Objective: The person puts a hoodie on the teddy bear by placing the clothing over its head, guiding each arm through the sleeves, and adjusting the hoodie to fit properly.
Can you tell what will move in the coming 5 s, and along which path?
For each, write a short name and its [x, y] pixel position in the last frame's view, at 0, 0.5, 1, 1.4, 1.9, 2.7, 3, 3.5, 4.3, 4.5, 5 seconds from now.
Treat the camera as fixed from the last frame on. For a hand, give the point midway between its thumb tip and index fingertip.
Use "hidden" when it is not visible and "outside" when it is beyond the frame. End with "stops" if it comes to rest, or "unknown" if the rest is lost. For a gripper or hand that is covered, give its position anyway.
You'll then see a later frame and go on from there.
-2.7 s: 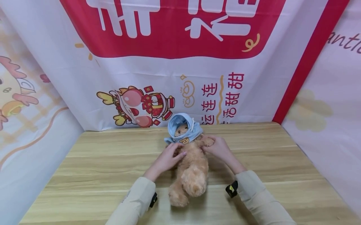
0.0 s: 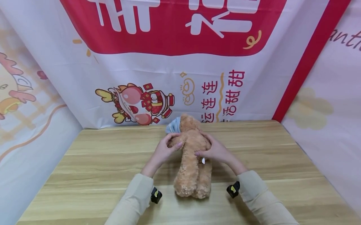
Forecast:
tan teddy bear: [193, 152] [197, 154] [196, 154] [196, 155] [196, 161] [196, 165] [197, 164] [197, 165] [196, 169] [195, 172] [195, 173]
light blue toy hoodie: [174, 126] [175, 130] [174, 132] [174, 132] [175, 135] [176, 135] hidden hidden [192, 131] [194, 132] [197, 135]
left hand: [179, 139] [179, 142] [190, 136] [188, 140] [188, 147] [189, 145] [191, 141] [188, 134] [187, 139] [188, 141] [188, 142]
right hand: [194, 141] [195, 141] [195, 140] [198, 137] [198, 128] [195, 132] [197, 129] [196, 133] [198, 134] [200, 138] [202, 143]

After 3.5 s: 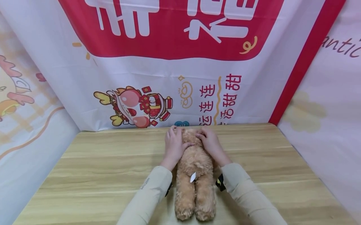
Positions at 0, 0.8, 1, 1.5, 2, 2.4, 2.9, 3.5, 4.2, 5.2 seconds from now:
tan teddy bear: [195, 167] [194, 172] [193, 174] [193, 176] [194, 176] [194, 176] [193, 177] [192, 172] stops
left hand: [186, 136] [185, 142] [186, 143] [186, 144] [183, 142] [183, 144] [187, 145] [185, 140] stops
right hand: [193, 135] [196, 137] [198, 140] [200, 146] [198, 140] [197, 141] [198, 145] [196, 139] stops

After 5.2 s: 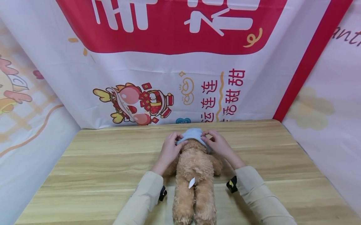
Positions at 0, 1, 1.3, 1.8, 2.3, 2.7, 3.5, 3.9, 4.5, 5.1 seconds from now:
light blue toy hoodie: [193, 136] [193, 138] [193, 140] [194, 142] [194, 141] [194, 140] [193, 143] [193, 143] [192, 146] [194, 147]
right hand: [199, 137] [200, 139] [198, 139] [198, 143] [199, 144] [198, 140] [199, 144] [196, 141] [198, 143] [196, 144]

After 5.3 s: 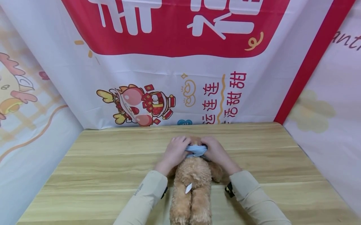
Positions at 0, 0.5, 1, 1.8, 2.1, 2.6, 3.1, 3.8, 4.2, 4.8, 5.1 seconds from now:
tan teddy bear: [193, 176] [193, 176] [192, 176] [191, 173] [191, 173] [191, 172] [191, 172] [195, 169] stops
light blue toy hoodie: [196, 151] [194, 149] [194, 148] [192, 147] [192, 147] [192, 147] [194, 147] [198, 146] [197, 145] [194, 141] [194, 140]
right hand: [199, 148] [198, 146] [199, 149] [196, 148] [194, 140] [193, 139] [193, 140] [200, 137] [200, 136] [199, 146] [200, 143]

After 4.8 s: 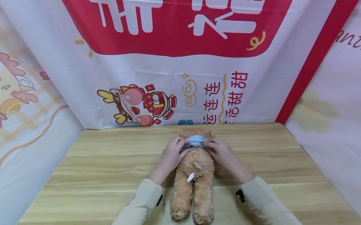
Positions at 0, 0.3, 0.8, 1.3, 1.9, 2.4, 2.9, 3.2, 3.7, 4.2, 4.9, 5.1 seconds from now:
tan teddy bear: [195, 168] [196, 168] [194, 167] [195, 164] [196, 165] [195, 168] [195, 169] [195, 168] [194, 166] [193, 161] stops
light blue toy hoodie: [195, 141] [195, 140] [195, 140] [194, 137] [195, 138] [196, 140] [194, 143] [193, 145] [192, 149] [192, 138] stops
left hand: [188, 147] [189, 146] [185, 143] [182, 138] [186, 142] [186, 143] [189, 155] [189, 158] [188, 161] [187, 153] stops
right hand: [201, 147] [201, 144] [203, 142] [199, 141] [203, 141] [203, 141] [198, 150] [199, 157] [199, 158] [199, 149] [200, 141] [202, 141]

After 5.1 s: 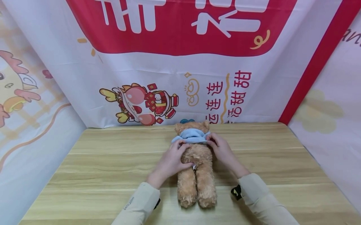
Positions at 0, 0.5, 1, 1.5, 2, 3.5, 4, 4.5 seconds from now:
left hand: [190, 154] [191, 153] [192, 157] [192, 156] [191, 157] [189, 144] [192, 151] [194, 151]
right hand: [204, 141] [204, 140] [203, 147] [205, 150] [204, 149] [205, 142] [204, 144] [205, 147]

